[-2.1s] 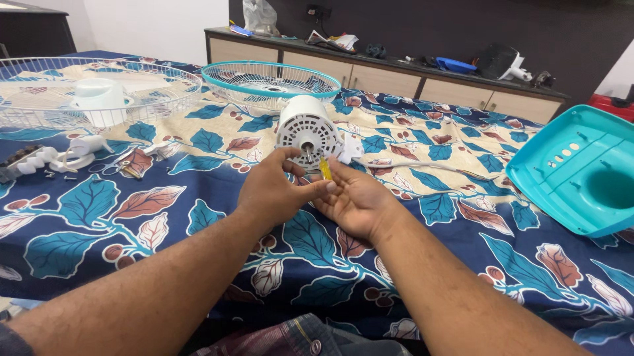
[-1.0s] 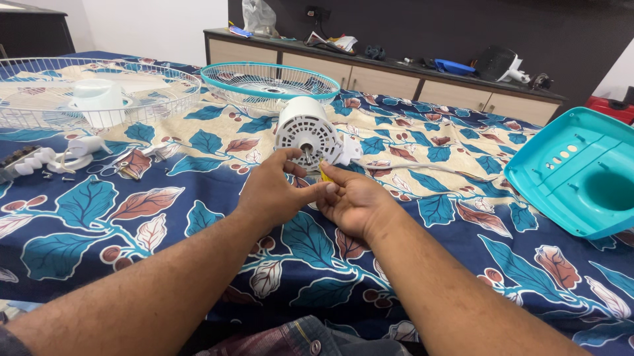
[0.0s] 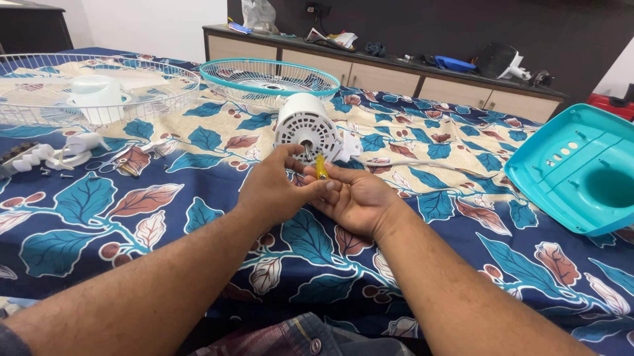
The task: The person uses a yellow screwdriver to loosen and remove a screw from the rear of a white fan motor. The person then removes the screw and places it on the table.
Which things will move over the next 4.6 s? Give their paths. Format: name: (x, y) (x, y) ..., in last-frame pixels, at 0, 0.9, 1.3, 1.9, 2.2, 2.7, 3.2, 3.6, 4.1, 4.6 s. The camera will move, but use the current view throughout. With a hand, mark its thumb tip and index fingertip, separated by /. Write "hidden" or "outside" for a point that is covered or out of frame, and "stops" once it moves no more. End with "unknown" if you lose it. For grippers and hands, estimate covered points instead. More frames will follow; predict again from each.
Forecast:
left hand: (328, 189)/(297, 151) (329, 192)/(300, 151) (328, 191)/(301, 150) (327, 188)/(298, 150) (326, 185)/(297, 148) (328, 184)/(297, 148) (327, 184)/(297, 150) (325, 184)/(297, 148) (315, 149)/(315, 163) (301, 153)/(309, 167)

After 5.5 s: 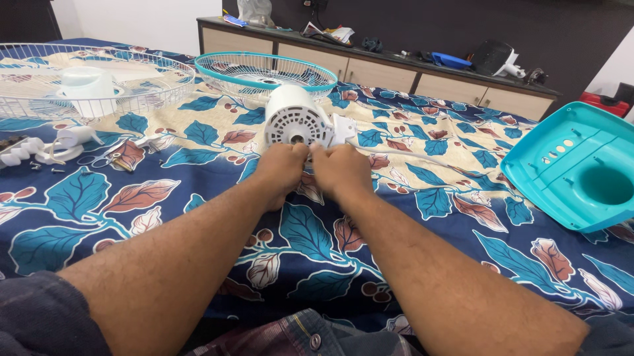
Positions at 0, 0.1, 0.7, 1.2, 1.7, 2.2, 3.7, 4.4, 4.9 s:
yellow screwdriver: (312, 148) (314, 153) (326, 179) (324, 178) (319, 168) (317, 167) (319, 165) (324, 168) (324, 166)
left hand: (302, 147)/(310, 163) (301, 149)/(310, 163) (305, 151)/(315, 166) (326, 154)/(305, 173) (333, 190)/(312, 167) (332, 190)/(315, 164) (332, 186)/(316, 165) (331, 187)/(317, 164) (331, 186)/(322, 166)
right hand: (315, 149)/(327, 156) (320, 153)/(319, 163) (319, 157)/(310, 161) (314, 153)/(310, 161) (324, 151)/(309, 160) (320, 162)/(310, 164) (329, 157)/(312, 162) (325, 153)/(313, 163) (323, 157)/(316, 161)

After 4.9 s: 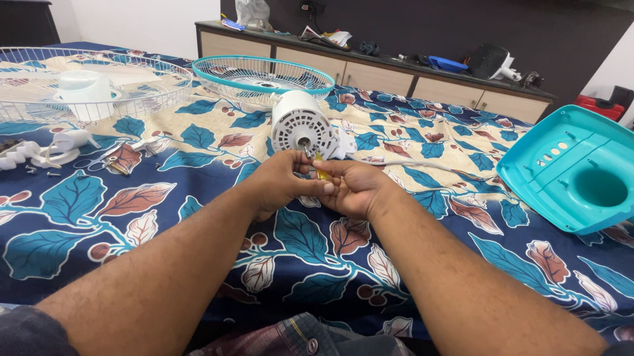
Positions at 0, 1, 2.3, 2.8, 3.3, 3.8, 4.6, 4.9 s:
yellow screwdriver: (322, 170) (324, 167) (322, 165) (344, 151) (340, 151) (347, 151) (334, 158) (328, 156)
left hand: (329, 190)/(320, 169) (329, 188)/(317, 169) (332, 186)/(316, 168) (286, 131)/(260, 131) (321, 153)/(273, 99) (315, 156)/(277, 107) (315, 153)/(273, 108) (314, 151)/(272, 107)
right hand: (321, 161)/(314, 164) (330, 155)/(319, 167) (317, 170)/(314, 172) (342, 153)/(343, 153) (336, 156)/(339, 153) (337, 154)/(340, 151) (332, 152)/(331, 167) (327, 165)/(326, 172)

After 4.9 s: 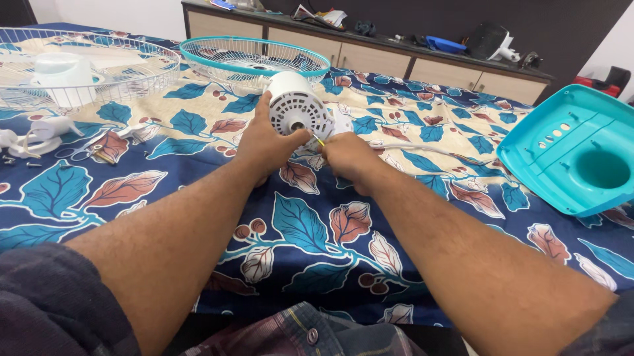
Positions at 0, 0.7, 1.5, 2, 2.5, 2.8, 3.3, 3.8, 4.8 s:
yellow screwdriver: (321, 142) (313, 153) (316, 150) (333, 143) (352, 155) (352, 149) (335, 152) (335, 139) (333, 150)
white fan motor: (294, 106) (294, 107) (292, 108) (297, 106) (288, 118) (287, 117) (283, 118) stops
left hand: (307, 137)/(261, 92) (303, 138)/(261, 95) (326, 174)/(273, 93) (283, 124)/(267, 96) (288, 142)/(241, 74) (284, 145)/(245, 89) (279, 146)/(243, 88) stops
right hand: (320, 152)/(319, 159) (317, 144)/(299, 145) (325, 132)/(307, 146) (332, 134)/(326, 143) (346, 146)/(338, 156) (344, 137)/(342, 149) (333, 139)/(339, 155) (329, 145)/(344, 148) (339, 138)/(344, 153)

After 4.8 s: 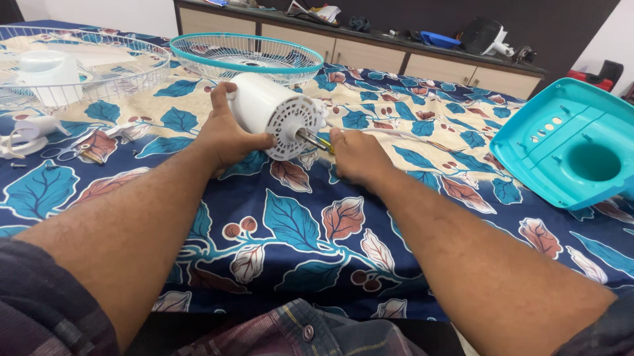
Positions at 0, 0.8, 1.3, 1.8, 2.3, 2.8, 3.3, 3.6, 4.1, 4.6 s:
yellow screwdriver: (328, 145) (326, 143) (327, 139) (333, 138) (337, 158) (334, 141) (335, 142) (326, 141) (333, 138) (331, 131)
right hand: (334, 134)/(338, 148) (328, 141)/(330, 152) (330, 136)/(333, 138) (327, 147)/(328, 137) (336, 151)/(327, 160) (334, 146)/(341, 136) (334, 150)/(336, 144) (326, 142)/(332, 138) (325, 136)/(330, 143) (330, 138)/(320, 126)

